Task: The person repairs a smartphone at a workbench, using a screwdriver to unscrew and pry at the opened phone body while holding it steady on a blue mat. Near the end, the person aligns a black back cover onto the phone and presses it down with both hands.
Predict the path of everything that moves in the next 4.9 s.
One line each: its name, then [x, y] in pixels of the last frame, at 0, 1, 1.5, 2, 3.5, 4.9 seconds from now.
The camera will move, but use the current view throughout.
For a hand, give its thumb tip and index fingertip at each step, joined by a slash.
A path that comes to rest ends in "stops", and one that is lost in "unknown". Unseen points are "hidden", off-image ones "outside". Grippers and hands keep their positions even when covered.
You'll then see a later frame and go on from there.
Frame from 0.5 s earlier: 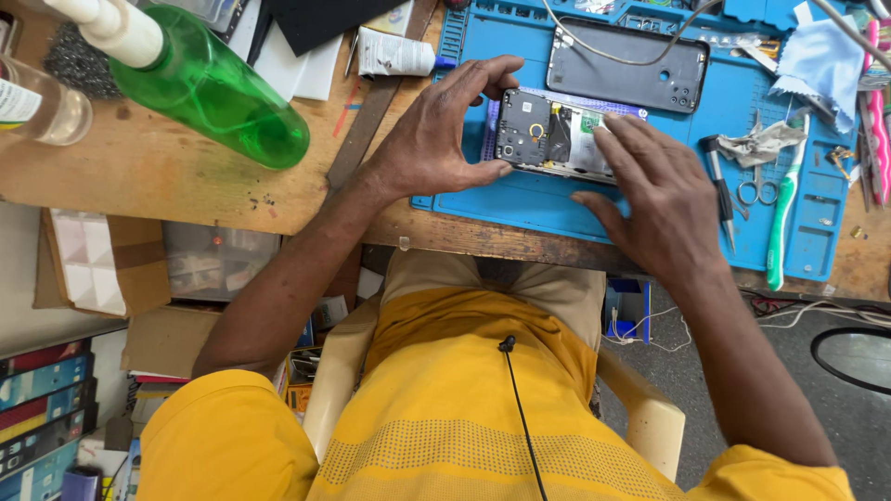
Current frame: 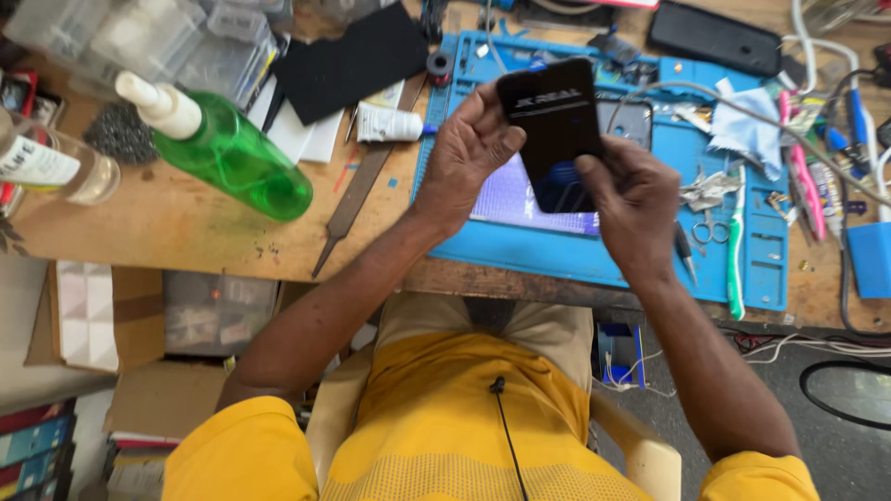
black smartphone with printed screen film: [557, 135] [518, 164] [506, 144] [498, 153] [510, 111] [513, 116]
left hand: [523, 140]/[521, 82] [515, 94]/[516, 86] [513, 123]/[510, 103] [497, 125]/[498, 111] [530, 104]/[520, 72] [531, 105]/[521, 78]
right hand: [578, 164]/[583, 139] [532, 178]/[532, 155] [530, 163]/[531, 142] [530, 159]/[528, 149] [548, 116]/[545, 115] [549, 121]/[547, 119]

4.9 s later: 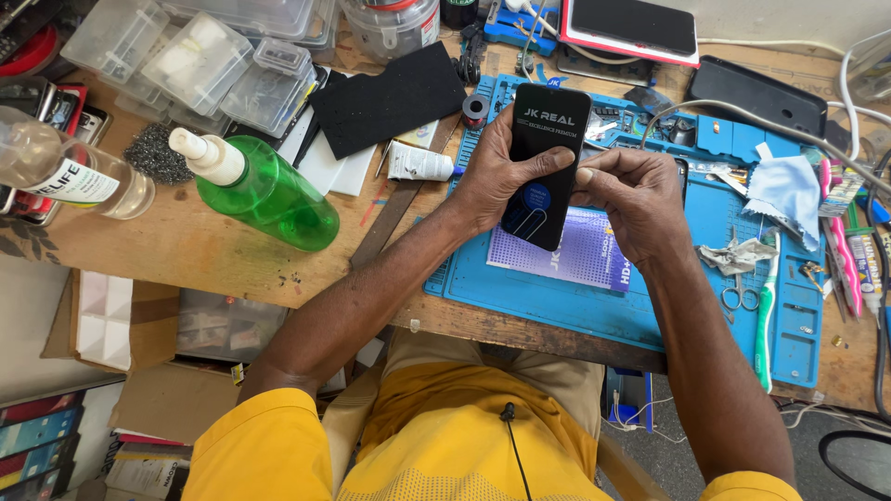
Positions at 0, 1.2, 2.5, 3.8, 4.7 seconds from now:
black smartphone with printed screen film: [544, 166] [546, 160] [549, 139] [552, 134] [528, 161]
left hand: [565, 158]/[556, 128] [561, 149]/[556, 124] [547, 129]/[522, 69] [495, 96]/[541, 94] [513, 125]/[568, 124]
right hand: [582, 174]/[579, 171] [584, 164]/[579, 161] [555, 182]/[558, 162] [558, 178]/[559, 161] [471, 121]/[553, 18]

